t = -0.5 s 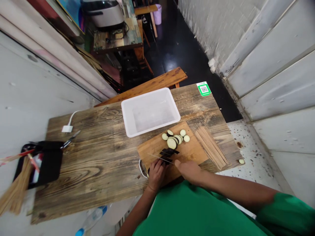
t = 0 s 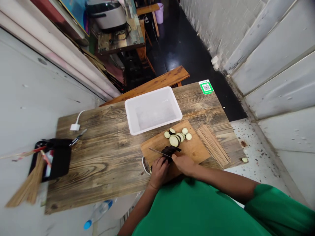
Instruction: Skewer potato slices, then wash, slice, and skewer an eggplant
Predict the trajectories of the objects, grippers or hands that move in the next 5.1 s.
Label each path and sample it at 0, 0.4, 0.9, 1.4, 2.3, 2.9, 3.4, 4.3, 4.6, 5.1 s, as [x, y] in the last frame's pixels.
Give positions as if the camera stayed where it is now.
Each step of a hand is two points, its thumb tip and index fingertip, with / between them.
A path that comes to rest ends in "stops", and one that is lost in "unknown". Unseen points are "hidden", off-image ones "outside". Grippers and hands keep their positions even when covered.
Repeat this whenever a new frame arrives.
steel cleaver: [161, 153] [163, 155] [163, 154] [162, 147] [175, 163] [176, 164] [167, 159] [164, 163] [170, 164] [159, 157]
right hand: [176, 161]/[174, 160] [184, 163]/[178, 160] [181, 164]/[175, 157] [176, 156]/[177, 154] [198, 174]/[194, 173] [199, 174]/[196, 172] [183, 168]/[178, 164] [186, 172]/[179, 166] [192, 174]/[187, 171] [178, 167]/[174, 163]

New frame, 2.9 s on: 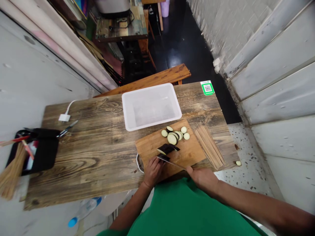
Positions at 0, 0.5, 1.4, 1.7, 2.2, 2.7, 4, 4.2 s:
steel cleaver: [172, 164] [163, 158] [160, 162] [166, 164] [155, 156] [154, 154] [168, 162] [158, 158]
left hand: [163, 163]/[164, 161] [162, 165]/[165, 162] [161, 165]/[161, 162] stops
right hand: [195, 176]/[191, 173] [179, 168]/[174, 164] [182, 173]/[176, 167] [188, 176]/[183, 172] [174, 167]/[170, 163] [169, 164]/[166, 160] [184, 170]/[181, 167] [175, 167]/[174, 164]

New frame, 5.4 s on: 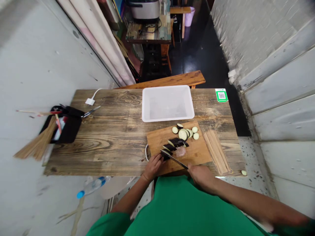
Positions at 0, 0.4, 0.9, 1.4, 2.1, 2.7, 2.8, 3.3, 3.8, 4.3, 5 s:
steel cleaver: [175, 159] [170, 156] [159, 151] [161, 152] [160, 153] [159, 155] [158, 153] [162, 153] [169, 158] [167, 158] [165, 157]
right hand: [191, 171]/[189, 170] [181, 166]/[181, 165] [175, 164]/[172, 160] [177, 162]/[174, 159] unknown

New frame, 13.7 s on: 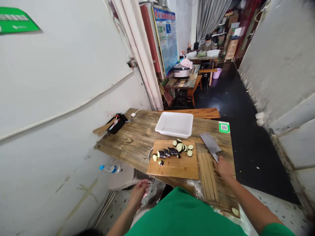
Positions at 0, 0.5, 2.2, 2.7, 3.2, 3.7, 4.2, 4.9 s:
round eggplant slice: [155, 157] [155, 157] [155, 157] [156, 143] [156, 152] [154, 156] [167, 154] [167, 153]
right hand: [215, 160]/[218, 160] [199, 161]/[202, 153] unknown

